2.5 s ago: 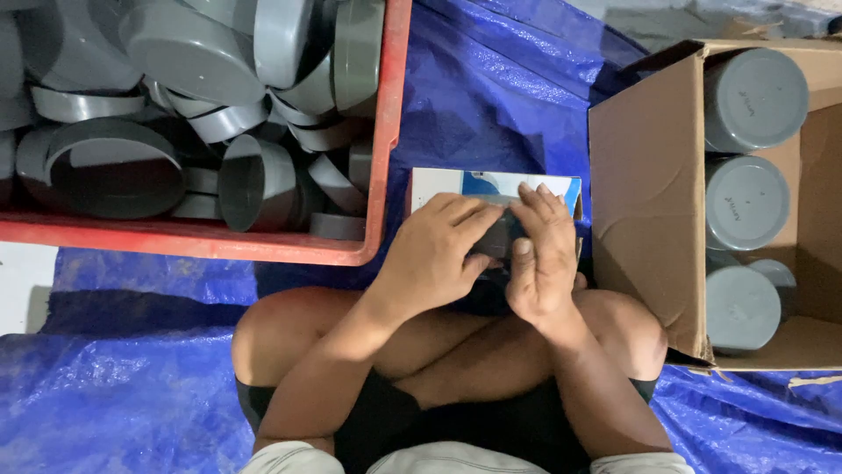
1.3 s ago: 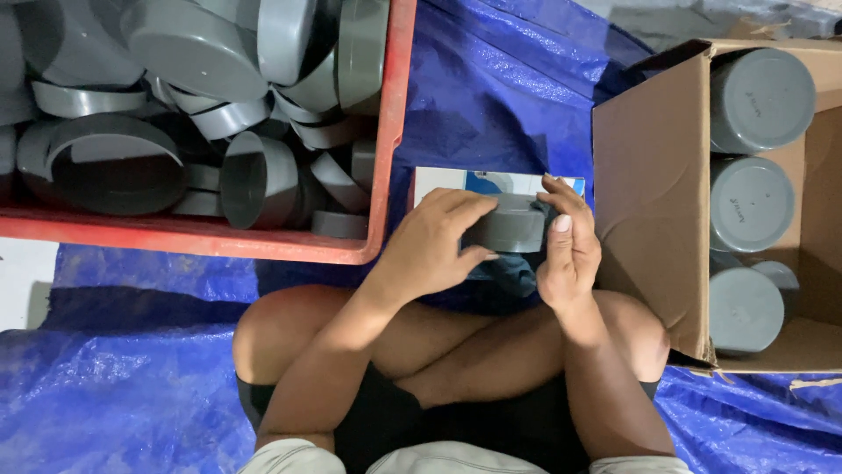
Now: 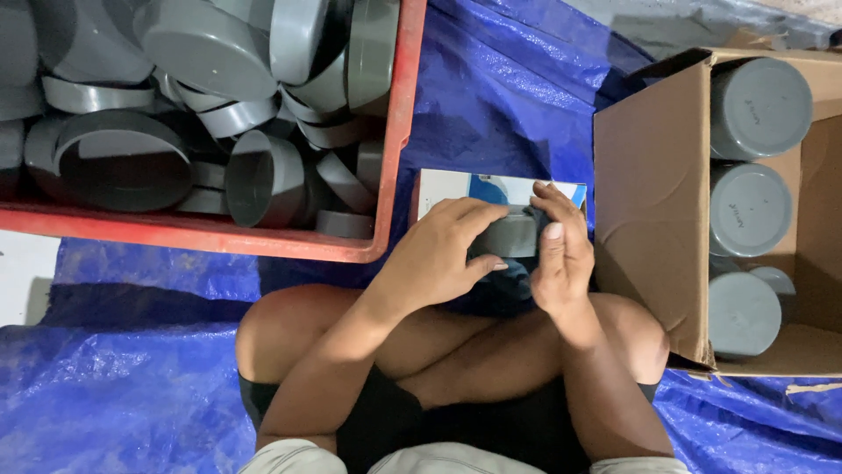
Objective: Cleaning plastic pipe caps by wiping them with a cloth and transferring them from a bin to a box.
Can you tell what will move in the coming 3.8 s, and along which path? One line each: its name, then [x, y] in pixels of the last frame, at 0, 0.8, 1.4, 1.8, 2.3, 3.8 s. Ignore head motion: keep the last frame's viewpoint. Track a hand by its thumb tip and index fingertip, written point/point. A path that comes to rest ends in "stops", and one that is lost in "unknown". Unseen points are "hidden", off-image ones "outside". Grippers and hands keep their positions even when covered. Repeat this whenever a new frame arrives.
right hand: [559, 229]/[534, 200] [539, 234]/[524, 201] [577, 219]/[546, 199] [576, 221]/[548, 202] [575, 221]/[547, 199] [559, 229]/[541, 196]

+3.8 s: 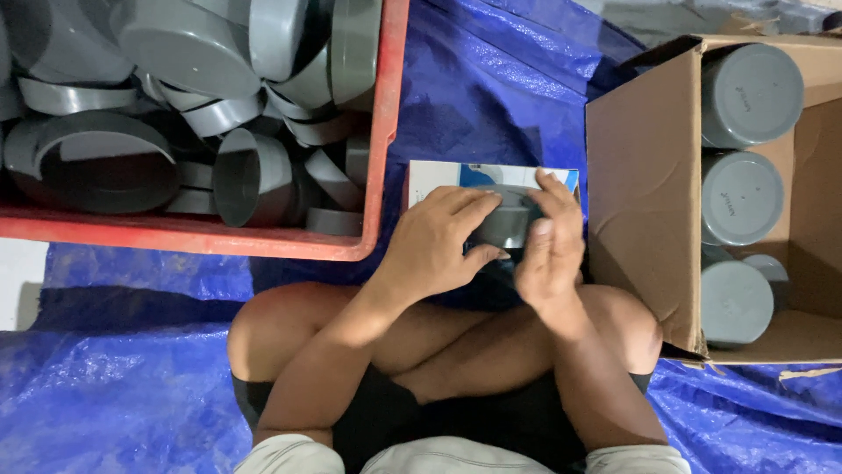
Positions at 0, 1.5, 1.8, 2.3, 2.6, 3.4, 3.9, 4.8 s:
left hand: [497, 253]/[501, 200] [479, 244]/[497, 192] [495, 252]/[508, 197] [497, 247]/[504, 197] [501, 234]/[511, 192] [493, 243]/[501, 192] stops
right hand: [547, 225]/[529, 192] [558, 215]/[534, 188] [519, 233]/[513, 197] [512, 235]/[508, 191] [573, 199]/[545, 176] [528, 220]/[521, 192] [522, 224]/[520, 212] [553, 228]/[542, 230]

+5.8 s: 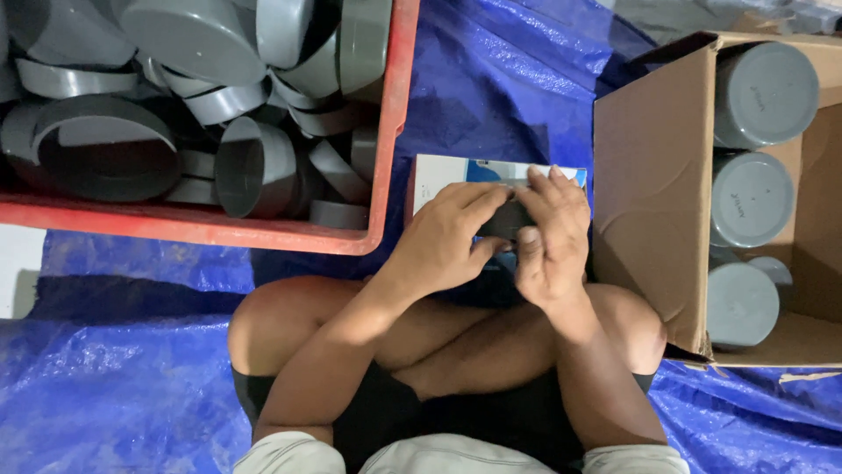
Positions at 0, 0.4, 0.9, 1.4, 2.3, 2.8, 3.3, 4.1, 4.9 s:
grey plastic pipe cap: [504, 216] [501, 217] [487, 245] [483, 250] [486, 259] stops
dark teal cloth: [501, 263] [532, 241] [504, 209] [501, 226] [500, 219] [492, 226] [497, 218] [491, 216] [489, 222]
left hand: [508, 244]/[518, 192] [475, 195]/[485, 164] [482, 206]/[478, 179] [468, 207]/[471, 201] [478, 215]/[472, 206] [467, 217]/[463, 205] [473, 223]/[463, 205] [466, 227]/[469, 209] [466, 217]/[471, 205]
right hand: [527, 233]/[519, 189] [536, 215]/[554, 165] [506, 221]/[502, 204] [511, 232]/[501, 222] [519, 227]/[515, 208] [516, 231]/[502, 216] [514, 222]/[509, 218] [499, 235]/[496, 227] [495, 229]/[493, 220]

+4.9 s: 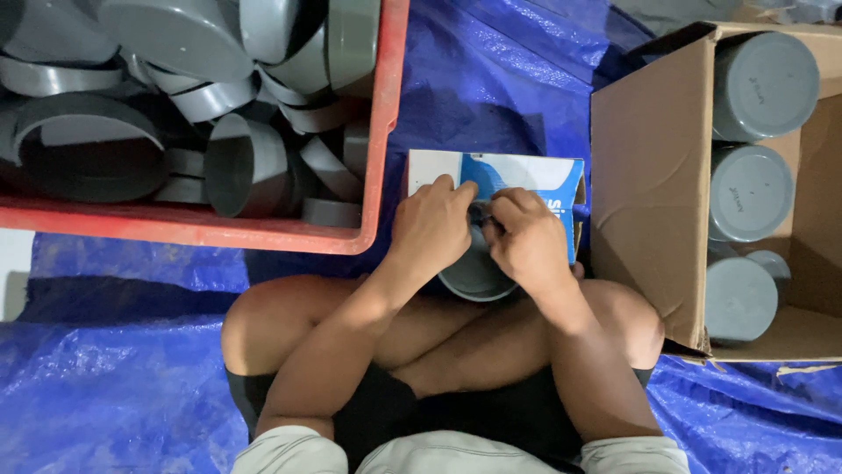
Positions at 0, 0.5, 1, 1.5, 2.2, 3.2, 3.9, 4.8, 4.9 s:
grey plastic pipe cap: [479, 257] [486, 246] [480, 255] [479, 258] [483, 244] [477, 236] [472, 259] [485, 226] [484, 229]
dark teal cloth: [484, 217] [503, 210] [491, 214] [486, 214] [499, 212] [495, 208] [485, 225] [508, 208] [507, 211]
left hand: [460, 212]/[465, 201] [457, 209]/[460, 201] [451, 214]/[460, 206] [456, 215]/[468, 203] [447, 223]/[451, 203] [444, 202]/[451, 194] [456, 209]/[473, 192] [453, 199]/[452, 179] [456, 197]/[462, 169]
right hand: [490, 224]/[487, 215] [504, 218]/[513, 211] [489, 226]/[498, 214] [486, 228]/[491, 216] [499, 225]/[512, 216] [498, 226]/[506, 211] [487, 237]/[489, 223] [508, 218]/[519, 205] [510, 220]/[518, 207]

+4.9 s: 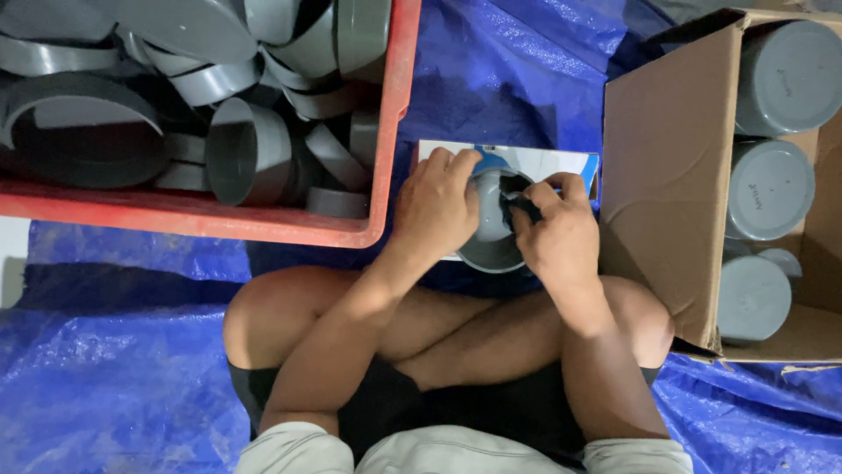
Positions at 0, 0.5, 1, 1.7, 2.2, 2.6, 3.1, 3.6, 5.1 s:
dark teal cloth: [518, 203] [493, 207] [490, 199] [491, 195] [490, 193] [497, 192] [500, 194] [489, 190] [496, 186]
left hand: [467, 187]/[475, 158] [465, 181]/[485, 166] [461, 179]/[487, 165] [464, 180]/[486, 167] [462, 178]/[483, 164] [463, 177]/[487, 157] [481, 176]/[478, 172] [471, 175]/[461, 177] [456, 195]/[460, 175]
right hand: [521, 212]/[530, 199] [495, 225]/[490, 215] [444, 276]/[462, 233] [446, 266]/[480, 209] [432, 290]/[462, 225] [451, 257]/[497, 205] [450, 255]/[504, 188] [441, 263]/[494, 203] [440, 261]/[495, 200]

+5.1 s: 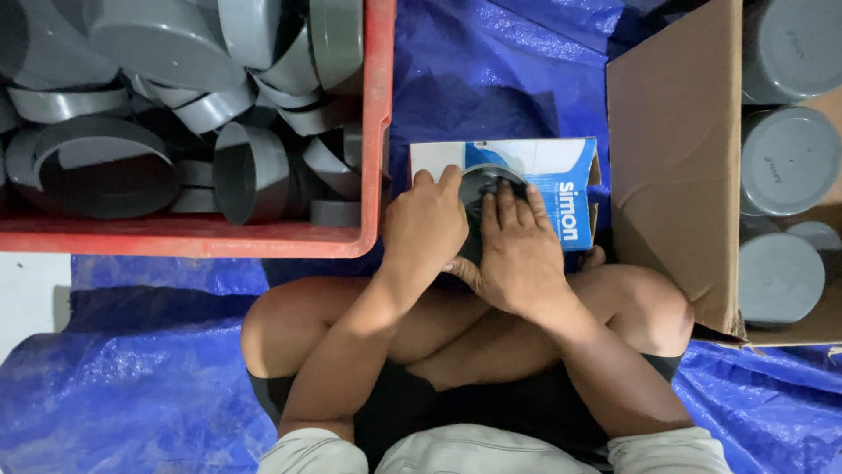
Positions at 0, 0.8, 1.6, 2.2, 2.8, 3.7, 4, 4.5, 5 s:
grey plastic pipe cap: [484, 213] [492, 209] [497, 199] [496, 198] [498, 200] [481, 208] [483, 213] [477, 208] [484, 197]
dark teal cloth: [488, 187] [494, 213] [480, 187] [492, 207] [499, 204] [496, 188] [494, 188] [486, 177] [490, 170]
left hand: [449, 199]/[452, 179] [452, 189]/[466, 150] [451, 190]/[476, 147] [451, 189]/[475, 147] [455, 190]/[477, 146] [459, 187]/[446, 178] [482, 174]/[466, 170] [478, 184]/[453, 171] [454, 168]/[465, 146]
right hand: [437, 266]/[490, 200] [423, 296]/[478, 230] [418, 300]/[451, 212] [430, 296]/[480, 227] [427, 278]/[493, 224] [427, 278]/[482, 208] [418, 295]/[477, 208] [424, 273]/[480, 193] [419, 280]/[479, 193]

